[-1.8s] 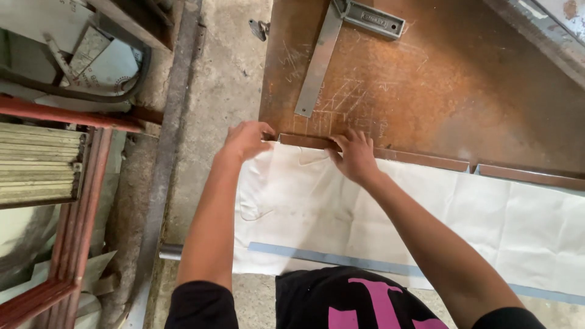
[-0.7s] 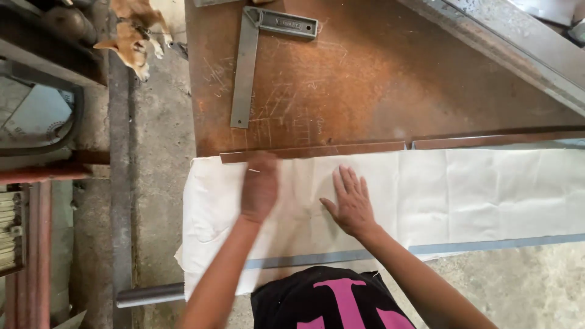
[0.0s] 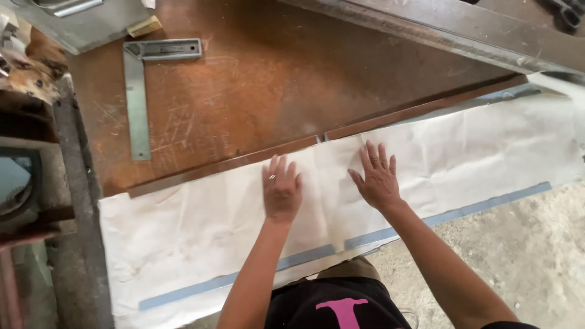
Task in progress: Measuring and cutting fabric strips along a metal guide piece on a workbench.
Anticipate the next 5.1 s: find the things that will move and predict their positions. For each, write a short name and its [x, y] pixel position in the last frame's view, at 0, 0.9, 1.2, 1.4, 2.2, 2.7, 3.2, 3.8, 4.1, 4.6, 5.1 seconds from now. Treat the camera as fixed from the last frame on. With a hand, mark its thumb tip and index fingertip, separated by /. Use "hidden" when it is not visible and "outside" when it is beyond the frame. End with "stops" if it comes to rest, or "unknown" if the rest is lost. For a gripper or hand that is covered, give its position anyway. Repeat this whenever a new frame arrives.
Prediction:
white fabric strip: [343, 196] [343, 196] [343, 196] [343, 196] [340, 203] [340, 199] [341, 195] [342, 196] [323, 212] [337, 203] [333, 210]
brown and blue sheet metal channel: [352, 129] [352, 129] [352, 129] [352, 129] [364, 129] [382, 121] [387, 117] [379, 119] [373, 129] [360, 132] [362, 135]
left hand: [297, 176]/[291, 162] [313, 157]/[317, 146] [318, 156]/[321, 140] [346, 149]/[349, 135] [481, 97]/[471, 85] [504, 99]/[484, 91] [503, 102]/[479, 95] [432, 125]/[423, 115] [416, 139]/[407, 129] [330, 163]/[303, 143] [334, 152]/[312, 155]
right hand: [347, 172]/[359, 149] [344, 176]/[346, 149] [462, 141]/[475, 131] [542, 114]/[560, 110] [537, 90]/[537, 87] [543, 89]/[545, 89] [547, 83]/[549, 82] [535, 91]/[543, 88] [458, 117]/[459, 103] [433, 121]/[432, 110] [437, 126]/[433, 113]

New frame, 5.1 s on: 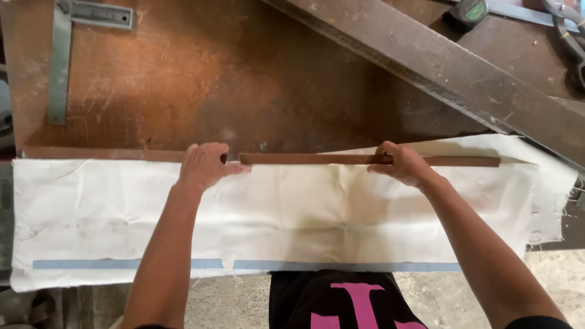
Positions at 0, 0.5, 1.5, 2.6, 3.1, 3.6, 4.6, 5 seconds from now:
white fabric strip: [279, 215] [273, 217] [290, 221] [289, 214] [295, 212] [294, 216] [280, 212] [278, 210]
left hand: [246, 169]/[224, 165] [261, 169]/[238, 153] [325, 165]/[320, 157] [322, 172]/[325, 145] [329, 174]/[321, 154] [347, 174]/[324, 156] [374, 169]/[351, 155] [375, 167]/[351, 156]
right hand: [370, 173]/[376, 157] [370, 170]/[371, 160] [345, 168]/[355, 157] [345, 170]/[358, 155] [356, 174]/[368, 159] [392, 173]/[396, 162] [394, 168]/[401, 158] [390, 168]/[405, 156]

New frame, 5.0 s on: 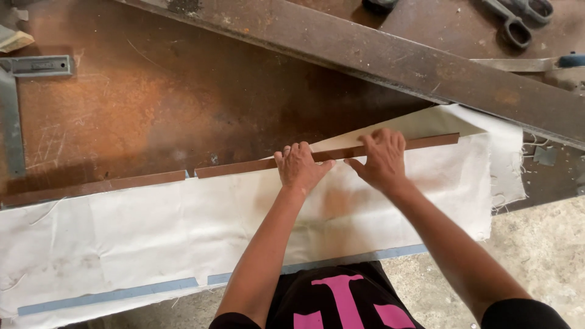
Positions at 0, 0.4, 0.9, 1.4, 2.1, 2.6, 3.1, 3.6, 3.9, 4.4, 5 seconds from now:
white fabric strip: [242, 221] [245, 221] [240, 221] [247, 232] stops
small notched metal gauge: [545, 155] [545, 155] [545, 155] [554, 159] [380, 174] [340, 169] [332, 169] [347, 188] [362, 185] [306, 180] [293, 187]
left hand: [332, 162]/[309, 156] [331, 166]/[310, 158] [329, 164]/[311, 158] [335, 164]/[318, 158] [328, 172]/[311, 154] [325, 174]/[312, 152] [324, 178]/[319, 150] [337, 178]/[321, 153] [332, 180]/[315, 159] [308, 201]/[298, 177] [299, 198]/[280, 175]
right hand: [349, 161]/[361, 147] [358, 165]/[349, 159] [362, 167]/[354, 159] [542, 175]/[555, 176] [373, 178]/[379, 180] [347, 164]/[347, 170] [342, 160]/[341, 169] [350, 191]/[354, 192] [358, 187]/[363, 192] [315, 179]/[317, 183] [310, 176]/[310, 181]

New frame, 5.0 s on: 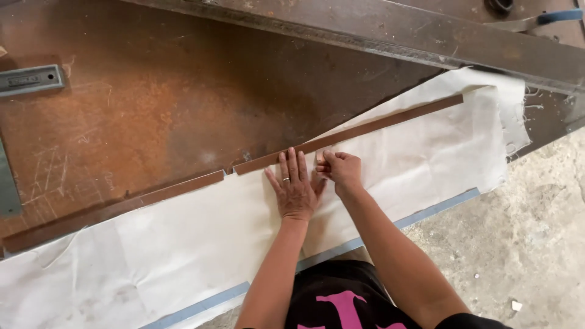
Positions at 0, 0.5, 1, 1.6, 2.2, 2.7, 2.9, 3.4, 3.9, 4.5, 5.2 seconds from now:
white fabric strip: [272, 218] [272, 218] [272, 218] [272, 218] [272, 218] [272, 218] [272, 218] [268, 223] [248, 236] [250, 236] [241, 238]
brown and blue sheet metal channel: [267, 161] [267, 161] [267, 161] [266, 171] [247, 169] [215, 185] [215, 184] [189, 192] [190, 197] [186, 199] [120, 220]
small notched metal gauge: [324, 157] [319, 167] [212, 218] [129, 226] [118, 225] [123, 223] [117, 222] [121, 222] [80, 201] [81, 205] [36, 249]
left hand: [321, 174]/[300, 153] [318, 180]/[297, 156] [173, 213]/[135, 199] [134, 211]/[115, 194] [132, 215]/[113, 196] [56, 224]/[35, 208] [50, 228]/[35, 211] [33, 248]/[39, 214] [9, 250]/[12, 235] [24, 250]/[31, 226] [29, 254]/[36, 223]
right hand: [326, 153]/[326, 158] [325, 163]/[327, 167] [228, 210]/[232, 213] [160, 209]/[168, 212] [153, 209]/[160, 214] [160, 208]/[167, 212] [157, 208]/[164, 212] [161, 208]/[169, 211] [124, 188]/[137, 185] [124, 193]/[140, 194] [81, 231]/[89, 237]

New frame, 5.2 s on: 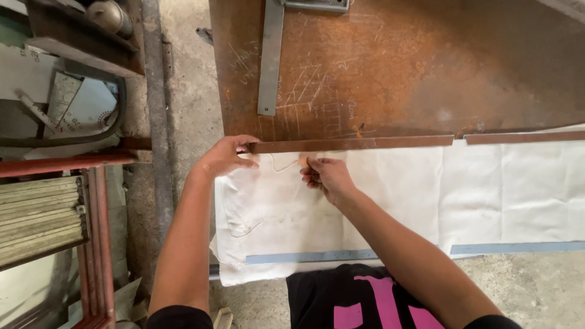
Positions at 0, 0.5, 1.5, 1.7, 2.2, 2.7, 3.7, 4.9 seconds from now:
white fabric strip: [498, 194] [499, 193] [430, 185] [430, 185] [430, 185] [391, 171] [375, 187] [426, 200]
brown and blue sheet metal channel: [501, 138] [498, 139] [489, 126] [489, 126] [489, 126] [226, 158] [218, 162] [453, 130]
small notched metal gauge: [305, 162] [302, 134] [361, 121] [397, 106] [289, 93] stops
left hand: [255, 169]/[257, 144] [257, 168]/[258, 146] [233, 161]/[234, 153] [187, 179]/[184, 169] [283, 236]/[275, 232] [324, 199]/[310, 184] [330, 198]/[318, 182] [414, 188]/[396, 161]
right hand: [308, 160]/[308, 167] [308, 139]/[315, 145] [367, 126]/[371, 121] [407, 106]/[405, 97] [285, 121]/[289, 111] [262, 148]/[263, 129] [252, 154]/[239, 145] [442, 209]/[448, 180]

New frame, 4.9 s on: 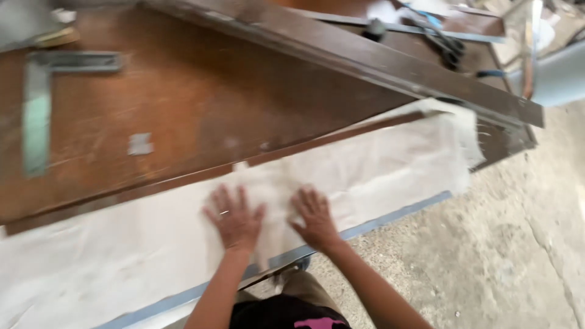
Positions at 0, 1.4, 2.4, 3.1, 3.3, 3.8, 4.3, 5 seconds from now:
white fabric strip: [279, 215] [307, 204] [329, 195] [314, 199] [332, 186] [313, 198] [317, 199] [311, 197]
brown and blue sheet metal channel: [282, 153] [331, 129] [330, 134] [317, 138] [310, 143] [290, 151] stops
left hand: [263, 206]/[240, 185] [412, 126]/[386, 115] [409, 130]/[386, 122] [405, 134]/[384, 126] [406, 128]/[381, 125] [381, 129]/[356, 127] [251, 160]/[224, 161] [250, 173]/[224, 177]
right hand: [291, 220]/[294, 194] [450, 118]/[462, 115] [459, 114]/[457, 113] [452, 113]/[454, 114] [449, 116]/[455, 106] [397, 142]/[400, 128] [405, 145]/[406, 129] [397, 145]/[401, 135]

